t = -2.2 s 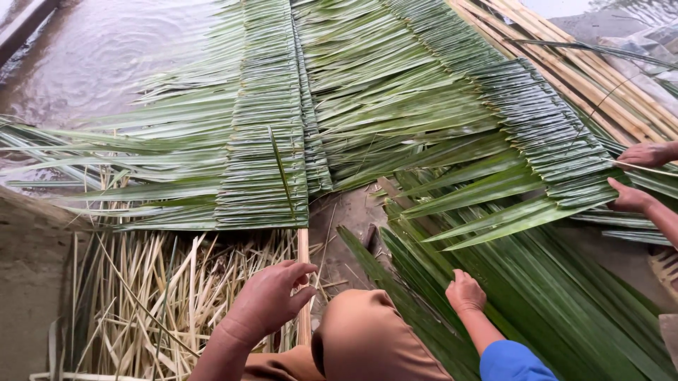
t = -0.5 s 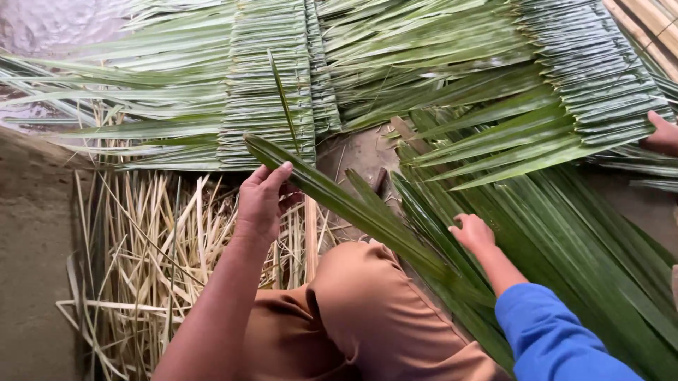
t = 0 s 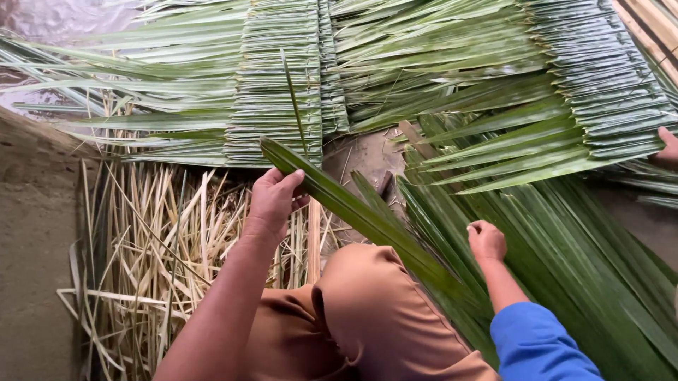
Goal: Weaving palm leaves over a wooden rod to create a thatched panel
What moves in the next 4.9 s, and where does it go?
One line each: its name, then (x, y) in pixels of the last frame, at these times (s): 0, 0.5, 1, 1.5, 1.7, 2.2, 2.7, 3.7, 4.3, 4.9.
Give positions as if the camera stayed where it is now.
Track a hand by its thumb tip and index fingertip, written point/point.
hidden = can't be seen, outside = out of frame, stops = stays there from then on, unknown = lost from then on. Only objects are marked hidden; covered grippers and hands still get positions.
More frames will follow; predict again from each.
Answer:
green palm leaf: (362, 217) (362, 215) (360, 216) (344, 208) (340, 209) (344, 207) (317, 211) (302, 201) (306, 199) (322, 199)
green palm leaf: hidden (460, 222) (431, 179) (371, 192) (366, 189) (356, 191) (317, 199) (301, 193) (306, 191) (321, 190)
left hand: (300, 170)/(298, 170) (301, 172)/(300, 171) (307, 167)/(304, 163) (317, 168)/(311, 160) (319, 171)/(311, 162) (301, 154)/(292, 158) (243, 204)/(240, 212) (255, 197)/(253, 207) (300, 192)/(299, 204) (311, 194)/(309, 208)
right hand: (469, 231)/(470, 228) (463, 240)/(463, 237) (457, 207)/(462, 215) (399, 210)/(409, 216) (393, 208)/(405, 215) (388, 214)/(396, 203) (346, 204)/(335, 192) (324, 194)/(321, 184) (320, 191)/(317, 182) (330, 197)/(330, 189)

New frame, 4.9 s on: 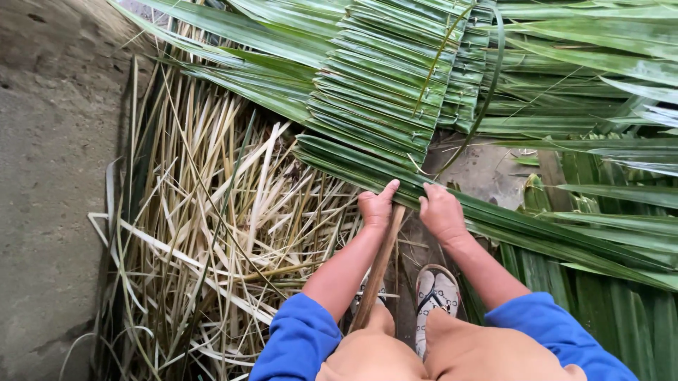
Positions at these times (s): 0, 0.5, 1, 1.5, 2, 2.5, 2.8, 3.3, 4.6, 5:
green palm leaf: (408, 195) (399, 189) (347, 178) (298, 157) (298, 157) (287, 182) (291, 151) (285, 146) hidden hidden
green palm leaf: (411, 184) (399, 176) (351, 167) (316, 154) (317, 156) (313, 177) (317, 151) (315, 147) hidden hidden
thatched palm panel on wooden rod: (387, 79) (387, 79) (387, 79) (387, 79) (387, 79) (387, 79) (387, 79) (387, 79) (371, 75) (370, 85)
thin stitching strip: (498, 64) (498, 64) (498, 64) (498, 64) (498, 64) (498, 64) (498, 64) (498, 64) (474, 36) (528, 134)
left hand: (397, 185)/(386, 197) (398, 178)/(386, 189) (371, 164)/(365, 181) (341, 152)/(329, 160) (339, 157)/(330, 162) (336, 167)/(328, 174) (358, 154)/(352, 168) (396, 160)/(382, 167) (392, 148)/(379, 156) (383, 144)/(371, 156)
right hand: (421, 199)/(423, 187) (405, 177)/(412, 176) (404, 176)/(409, 174) (404, 177)/(408, 175) (404, 178)/(408, 177) (412, 181)/(408, 179) (412, 175)/(408, 174) (413, 164)/(409, 168) (409, 98)/(410, 96) (411, 147)/(415, 144)

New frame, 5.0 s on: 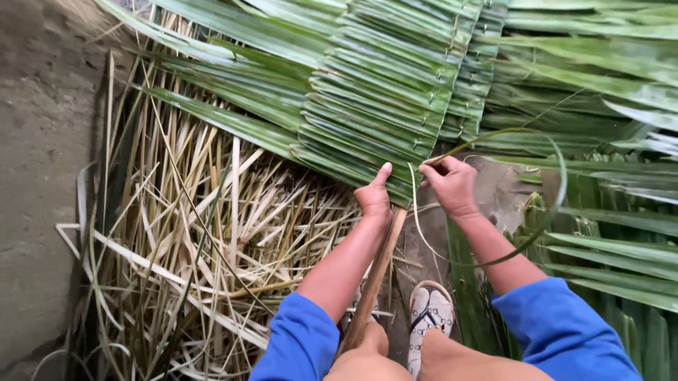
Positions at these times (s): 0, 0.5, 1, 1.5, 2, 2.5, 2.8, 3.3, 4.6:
thatched palm panel on wooden rod: (379, 101) (381, 98) (380, 98) (373, 99) (381, 92) (379, 102) (376, 103) (370, 99) (363, 97)
thin stitching strip: (559, 175) (452, 230) (413, 229) (384, 59) (389, 79) (388, 94) (391, 97) (388, 100) (383, 231)
left hand: (390, 160)/(376, 171) (389, 167)/(375, 178) (388, 168)/(375, 177) (382, 149)/(368, 157) (388, 143)/(377, 158) (389, 142)/(374, 159) (384, 144)/(375, 162) (372, 154)/(365, 170) (375, 168)/(361, 179)
right hand: (421, 166)/(424, 163) (408, 171)/(409, 171) (405, 181)/(407, 181) (419, 178)/(418, 168) (393, 196)/(400, 181) (406, 194)/(401, 185) (397, 192)/(392, 189) (378, 199)/(383, 189) (393, 208)/(391, 211)

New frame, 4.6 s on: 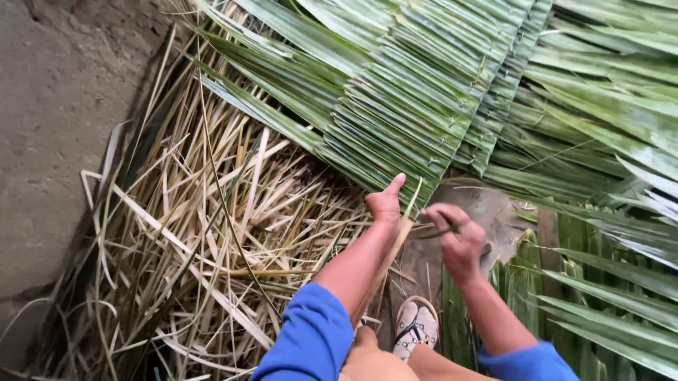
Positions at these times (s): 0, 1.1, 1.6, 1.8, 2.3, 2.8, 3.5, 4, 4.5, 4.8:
thatched palm panel on wooden rod: (413, 104) (412, 111) (417, 91) (419, 100) (419, 100) (421, 100) (438, 99) stops
thin stitching strip: (424, 228) (451, 178) (439, 174) (446, 151) (454, 136) (432, 180) (491, 143) stops
left hand: (405, 174)/(387, 182) (418, 184)/(406, 188) (418, 173)/(411, 179) (421, 170)/(408, 178) (422, 169)/(413, 181) (428, 163)/(413, 171) (407, 226)/(399, 216) (418, 317)/(429, 295) outside outside
right hand: (432, 209)/(431, 212) (427, 157)/(429, 154) (424, 184)/(424, 181) (417, 204)/(416, 205) (423, 217)/(412, 218) (425, 243)/(421, 257) (481, 327)/(489, 316) outside/(542, 375) (503, 377)/(531, 368) (522, 374)/(531, 370)

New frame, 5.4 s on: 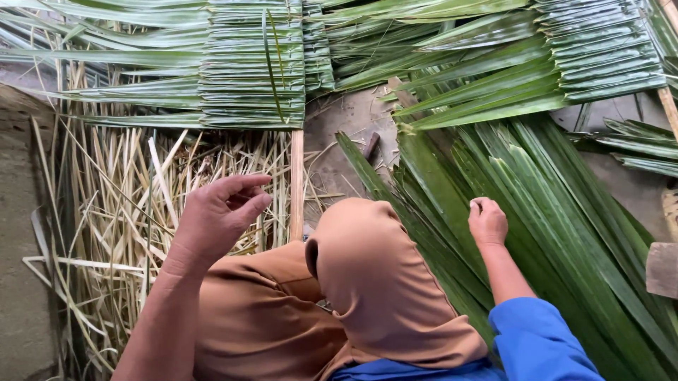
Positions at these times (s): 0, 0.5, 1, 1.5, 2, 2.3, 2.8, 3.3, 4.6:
green palm leaf: hidden hidden (466, 197) (369, 185) (391, 214) (396, 207) (398, 212) (389, 208) (372, 186)
left hand: (268, 202)/(264, 181) (260, 198)/(259, 179) (254, 202)/(244, 173) (331, 166)/(310, 165) (352, 177)/(342, 174) (353, 175)/(344, 172) (351, 176)/(343, 174) (350, 179)/(344, 178) (351, 164)/(345, 161)
right hand: (472, 207)/(475, 205) (449, 222)/(452, 215) (476, 218)/(484, 217) (397, 199)/(408, 196) (484, 204)/(489, 197) (483, 213)/(497, 204) (480, 216)/(481, 212) (480, 217)/(491, 209) (456, 201)/(463, 193)

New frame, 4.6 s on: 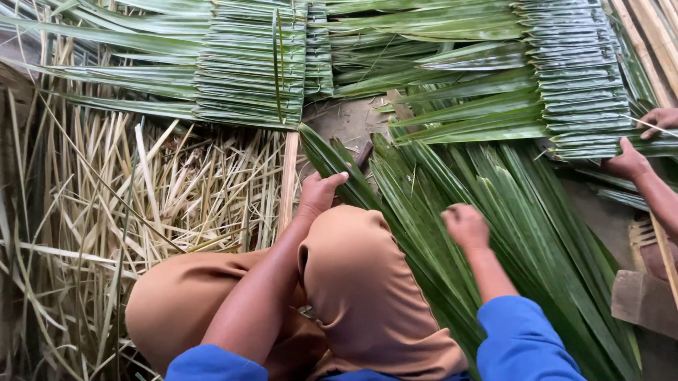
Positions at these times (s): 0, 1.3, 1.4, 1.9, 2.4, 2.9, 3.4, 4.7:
green palm leaf: (366, 196) (381, 218) (382, 218) (378, 216) (383, 224) (386, 222) (371, 209) (352, 178)
green palm leaf: hidden hidden hidden hidden (419, 195) (444, 207) (444, 177) (374, 184)
left hand: (346, 172)/(340, 168) (344, 179)/(337, 176) (343, 178)/(336, 176) (337, 181)/(329, 180) (339, 181)/(331, 181) (338, 180)/(331, 178) (334, 172)/(328, 173) (351, 165)/(341, 159)
right hand: (446, 216)/(453, 209) (425, 236)/(440, 220) (437, 232)/(446, 218) (402, 246)/(394, 232) (440, 240)/(437, 224) (456, 223)/(462, 220) (459, 210)/(471, 209) (412, 243)/(420, 232)

